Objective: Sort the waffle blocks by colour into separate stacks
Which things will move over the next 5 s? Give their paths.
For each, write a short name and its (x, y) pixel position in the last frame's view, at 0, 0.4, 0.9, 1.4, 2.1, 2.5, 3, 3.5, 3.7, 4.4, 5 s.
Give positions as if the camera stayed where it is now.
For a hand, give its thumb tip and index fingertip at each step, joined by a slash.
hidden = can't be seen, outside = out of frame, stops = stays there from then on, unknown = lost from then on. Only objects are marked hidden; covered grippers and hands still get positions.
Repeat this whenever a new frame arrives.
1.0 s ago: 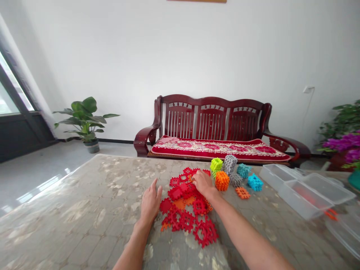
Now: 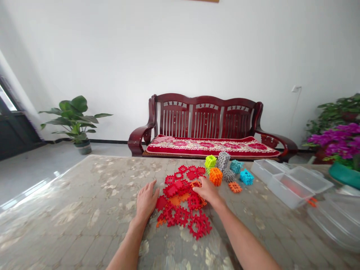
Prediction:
orange open-centre waffle block: (199, 181) (206, 186) (236, 184) (234, 185) (234, 186) (234, 186) (234, 186) (234, 186) (234, 186) hidden hidden
orange solid square waffle block: (184, 197) (184, 197) (184, 197) (184, 197) (182, 198) (183, 199) (193, 184) (192, 185) (194, 182) (236, 182) (235, 183)
right hand: (194, 188)/(197, 183) (205, 191)/(206, 182) (236, 188)/(241, 181) (234, 189)/(240, 181) (188, 199)/(187, 199) (188, 199)/(187, 200) (197, 185)/(197, 187) (192, 191)/(192, 179) (195, 188)/(195, 177) (234, 185)/(240, 180) (233, 187)/(237, 182)

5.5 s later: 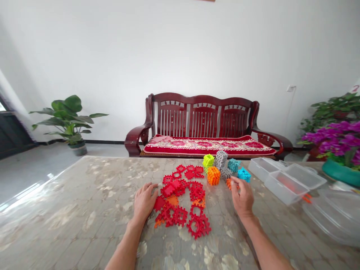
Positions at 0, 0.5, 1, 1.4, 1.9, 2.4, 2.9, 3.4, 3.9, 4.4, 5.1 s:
orange perforated waffle block: hidden hidden (181, 186) (181, 186) (180, 183) (196, 186) (196, 186) (216, 167) (214, 170) hidden hidden
right hand: (234, 182)/(230, 179) (180, 197)/(176, 176) (192, 194)/(183, 189) (183, 186)/(182, 181) (182, 186)/(178, 183) (204, 189)/(197, 185) (197, 190)/(194, 179) (219, 171)/(217, 159) (218, 172)/(214, 161) (179, 202)/(174, 195) (182, 193)/(175, 192)

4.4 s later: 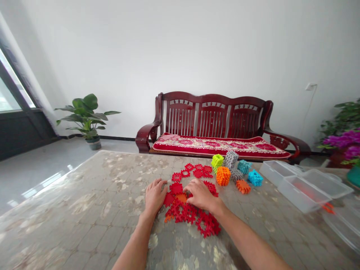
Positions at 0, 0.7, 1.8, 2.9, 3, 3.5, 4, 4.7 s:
orange solid square waffle block: (182, 197) (184, 193) (210, 191) (244, 184) stops
orange triangular waffle block: (169, 218) (169, 218) (169, 218) (169, 218) (169, 218) (169, 218) (169, 218) (178, 201)
pile of red waffle blocks: (191, 201) (191, 201) (191, 201) (191, 201) (191, 201) (191, 196) (192, 194) (198, 194)
right hand: (188, 200)/(183, 193) (191, 191)/(183, 189) (217, 197)/(210, 185) (247, 185)/(249, 181) (248, 184)/(248, 179) (182, 221)/(178, 197) (184, 203)/(182, 192) (179, 203)/(175, 201)

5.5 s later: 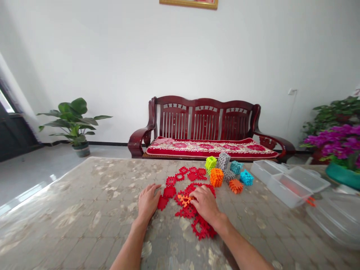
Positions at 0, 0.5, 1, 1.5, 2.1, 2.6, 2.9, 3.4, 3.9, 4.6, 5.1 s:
orange triangular waffle block: (185, 200) (229, 181) (237, 183) stops
orange triangular waffle block: (208, 205) (208, 205) (208, 205) (208, 205) (208, 205) (208, 205) (209, 207) (202, 202) (210, 191) (216, 199) (219, 202)
right hand: (192, 200)/(190, 199) (230, 185)/(229, 183) (244, 185)/(240, 183) (244, 188)/(240, 183) (244, 185)/(241, 182) (228, 198)/(220, 192) (213, 212)/(205, 203) (204, 202)/(203, 202) (215, 190)/(212, 184) (225, 198)/(219, 197) (226, 200)/(225, 202)

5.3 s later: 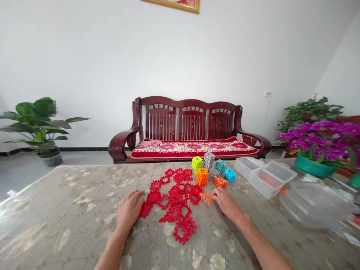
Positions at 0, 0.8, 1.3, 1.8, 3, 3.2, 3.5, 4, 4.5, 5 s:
orange triangular waffle block: (207, 198) (222, 180) stops
pile of red waffle blocks: (175, 200) (175, 200) (175, 200) (175, 201) (167, 196) (167, 196) stops
left hand: (141, 197)/(143, 193) (141, 197)/(143, 193) (141, 197)/(143, 193) (141, 197)/(143, 192) (145, 194)/(146, 190) (145, 195)/(147, 191) (147, 194)/(148, 190) (160, 221)/(152, 196) (164, 223)/(156, 197) (163, 218)/(156, 198)
right hand: (215, 195)/(213, 198) (230, 179)/(228, 182) (223, 179)/(222, 183) (187, 202)/(186, 192) (182, 213)/(187, 194) (180, 210)/(185, 193) (178, 206)/(185, 191) (179, 205)/(183, 191) (179, 205)/(182, 191) (181, 203)/(182, 191)

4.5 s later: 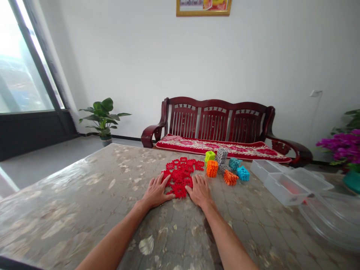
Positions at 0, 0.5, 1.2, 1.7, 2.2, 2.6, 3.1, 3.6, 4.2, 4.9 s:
pile of red waffle blocks: (181, 175) (181, 175) (181, 178) (182, 180) (182, 184) (182, 183) (182, 182) (175, 178) stops
red open-centre waffle block: hidden hidden hidden hidden hidden hidden hidden (191, 194) (192, 200) (191, 202)
left hand: (173, 195)/(170, 175) (173, 191)/(170, 176) (178, 202)/(176, 176) unknown
right hand: (187, 185)/(192, 176) (189, 184)/(192, 176) (189, 161)/(192, 157) (185, 160)/(183, 161) (174, 166)/(172, 167) (188, 171)/(187, 169) (190, 171)/(189, 170) (191, 199)/(193, 179) (199, 188)/(194, 182) (191, 208)/(185, 197)

